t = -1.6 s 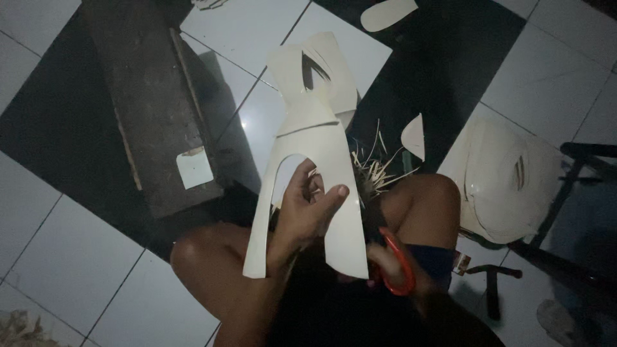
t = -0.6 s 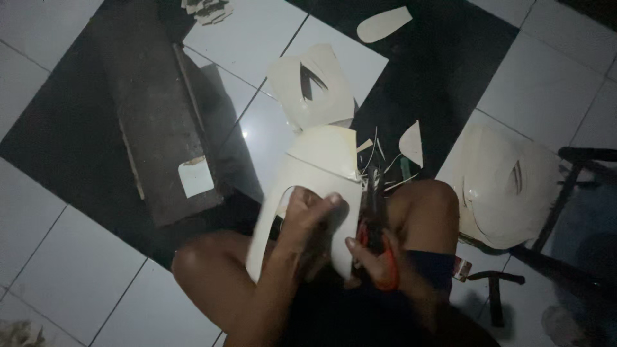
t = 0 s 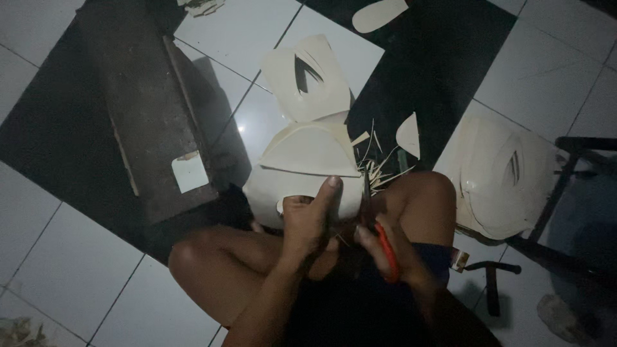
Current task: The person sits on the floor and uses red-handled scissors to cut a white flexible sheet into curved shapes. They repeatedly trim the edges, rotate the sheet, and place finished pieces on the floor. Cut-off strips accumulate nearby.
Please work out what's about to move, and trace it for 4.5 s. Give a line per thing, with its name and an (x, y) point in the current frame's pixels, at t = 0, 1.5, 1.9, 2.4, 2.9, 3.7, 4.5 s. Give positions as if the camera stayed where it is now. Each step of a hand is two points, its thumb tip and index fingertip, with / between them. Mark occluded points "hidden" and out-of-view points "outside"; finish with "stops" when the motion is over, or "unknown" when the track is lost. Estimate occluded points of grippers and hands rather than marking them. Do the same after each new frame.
red-handled scissors: (377, 227) (381, 225) (381, 230) (378, 234) (383, 235) (386, 241) (379, 240)
left hand: (332, 181)/(337, 182) (340, 185)/(344, 181) (332, 184)/(336, 178) (318, 181)/(322, 179) (328, 194)/(325, 189) (327, 195)/(327, 189) (337, 186)/(327, 181)
right hand: (362, 231)/(360, 233) (368, 225)/(367, 238) (375, 226)/(368, 247) (377, 232)/(370, 252) (382, 232)/(376, 257) (385, 239)/(387, 263) (375, 236)/(378, 258)

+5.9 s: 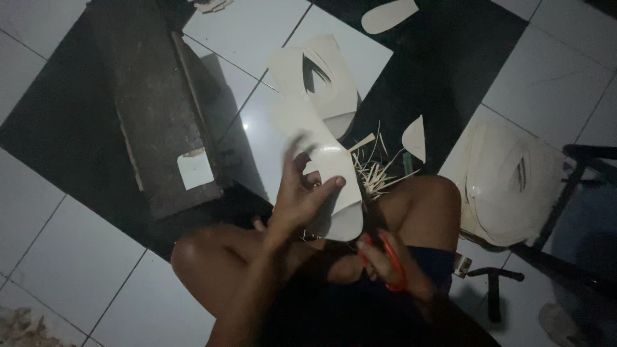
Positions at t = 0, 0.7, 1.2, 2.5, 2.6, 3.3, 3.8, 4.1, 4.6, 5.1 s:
red-handled scissors: (378, 243) (385, 240) (383, 236) (376, 234) (377, 230) (380, 220) (396, 242) (397, 243) (398, 244) (393, 240)
white U-shaped sheet: (323, 169) (329, 171) (332, 176) (336, 189) (343, 194) (344, 202) (339, 207) stops
left hand: (338, 181)/(304, 138) (351, 203)/(345, 168) (357, 206)/(348, 169) (345, 192)/(337, 165) (349, 197)/(342, 168) (354, 197)/(349, 184) (337, 224)/(358, 212) (335, 223)/(357, 212) (335, 227)/(355, 215) (341, 226)/(361, 215)
right hand: (358, 241)/(361, 256) (367, 241)/(361, 243) (366, 241)/(364, 231) (360, 234)/(359, 236) (360, 231)/(358, 233) (364, 228)/(359, 242) (378, 256)/(378, 253) (378, 250)/(376, 246) (386, 252)/(386, 259) (379, 256)/(385, 254)

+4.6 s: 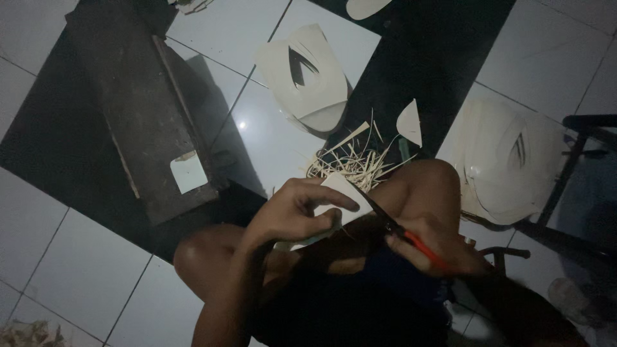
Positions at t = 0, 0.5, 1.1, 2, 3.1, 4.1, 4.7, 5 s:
red-handled scissors: (399, 230) (393, 227) (399, 205) (409, 193) (366, 205) (389, 140) (470, 122) (480, 148)
white U-shaped sheet: (333, 204) (333, 201) (335, 201) (338, 149) (311, 86) stops
white U-shaped sheet: (501, 162) (501, 162) (501, 162) (501, 162) (501, 162) (501, 162) (501, 162) (519, 143)
left hand: (333, 219)/(353, 205) (338, 217)/(358, 205) (337, 213)/(353, 203) (327, 159)/(320, 129) (364, 192)/(375, 193) (326, 218)/(327, 210) (317, 217)/(319, 206) (324, 220)/(324, 211)
right hand: (387, 239)/(388, 247) (380, 244)/(386, 242) (378, 226)/(375, 224) (398, 188)/(390, 180) (356, 222)/(358, 226) (377, 129)/(390, 129) (465, 123)/(470, 136) (470, 155)/(484, 155)

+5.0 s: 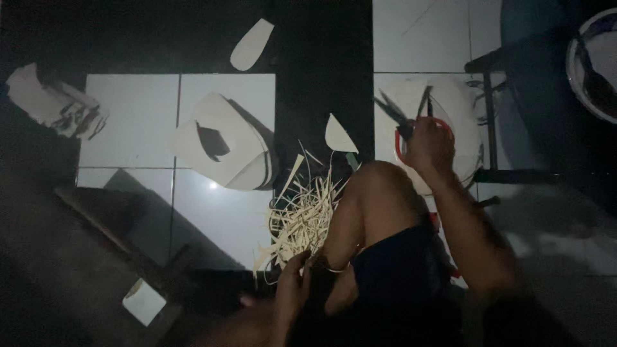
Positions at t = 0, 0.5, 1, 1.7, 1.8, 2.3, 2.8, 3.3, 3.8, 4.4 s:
red-handled scissors: (409, 128) (345, 246) (349, 202) (332, 229) (331, 230) (333, 222) (348, 195) (346, 240) (345, 240) (345, 236)
white U-shaped sheet: (436, 111) (333, 238) (247, 247) (247, 246) (247, 248) (250, 236) (274, 218) (219, 200) (226, 203) (233, 202)
left hand: (310, 257)/(307, 248) (310, 236)/(305, 211) (283, 241)/(274, 224) (275, 217)/(277, 203) (275, 218)/(275, 203) (283, 216)/(281, 205) (318, 229)/(306, 209) (273, 214)/(241, 188) (276, 213)/(244, 188) (286, 219)/(255, 194)
right hand: (403, 138)/(415, 132) (354, 253)/(334, 239) (341, 214)/(345, 200) (319, 243)/(313, 240) (319, 243)/(312, 240) (322, 237)/(326, 242) (332, 213)/(325, 217) (336, 256)/(339, 258) (334, 252)/(334, 253) (337, 250)/(344, 252)

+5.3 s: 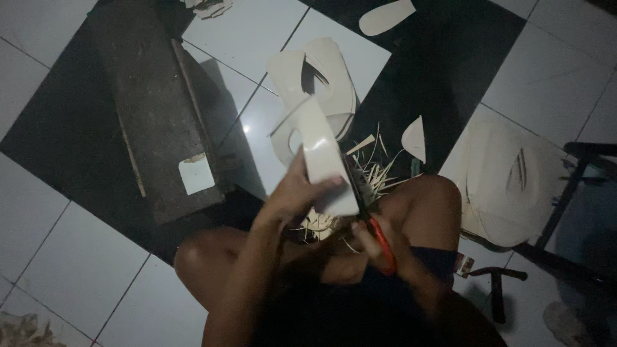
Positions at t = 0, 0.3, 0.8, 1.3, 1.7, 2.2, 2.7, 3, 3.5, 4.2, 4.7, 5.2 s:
red-handled scissors: (368, 222) (368, 225) (376, 217) (376, 220) (372, 227) (375, 223) (373, 225) (381, 224) (386, 227) (383, 241) stops
white U-shaped sheet: (316, 147) (311, 138) (333, 158) (327, 163) (324, 170) (327, 184) (320, 184) (319, 180) (316, 184) (313, 186) (312, 179) (313, 181)
left hand: (343, 181)/(320, 141) (338, 170)/(311, 132) (359, 195)/(332, 151) (353, 183)/(348, 168) (342, 183)/(326, 164) (352, 197)/(345, 179) (340, 189)/(343, 183) (339, 190)/(343, 185) (333, 191)/(332, 186) (329, 200)/(326, 196) (334, 194)/(328, 194) (335, 196)/(324, 200)
right hand: (355, 226)/(356, 233) (351, 235)/(352, 240) (362, 217)/(355, 215) (354, 220)/(349, 218) (352, 230)/(349, 232) (358, 228)/(354, 231) (358, 232)/(355, 236) (363, 224)/(361, 229) (363, 228)/(356, 233) (368, 250)/(372, 261) (363, 256)/(365, 264) (364, 251)/(369, 257)

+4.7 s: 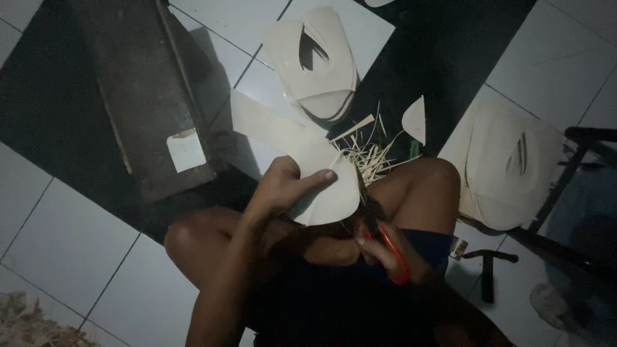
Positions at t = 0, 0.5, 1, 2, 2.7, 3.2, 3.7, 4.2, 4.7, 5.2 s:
red-handled scissors: (376, 228) (376, 225) (372, 230) (375, 220) (373, 223) (376, 219) (374, 222) (377, 224) (375, 221) (376, 211)
white U-shaped sheet: (308, 159) (309, 161) (318, 157) (327, 164) (319, 154) (332, 160) (330, 160) (334, 170) (332, 173) (345, 184)
left hand: (332, 175)/(325, 175) (332, 176)/(321, 181) (342, 175)/(328, 152) (352, 194)/(335, 158) (334, 170)/(281, 131) (353, 189)/(340, 151) (350, 188)/(335, 148) (346, 189)/(337, 156) (349, 189)/(342, 157) (361, 194)/(353, 165)
right hand: (359, 238)/(360, 246) (360, 233)/(364, 239) (356, 236)/(355, 236) (358, 225)/(353, 222) (357, 231)/(362, 240) (360, 231)/(355, 225) (360, 232)/(359, 232) (358, 229)/(355, 225) (360, 226)/(359, 221) (357, 220)/(355, 206)

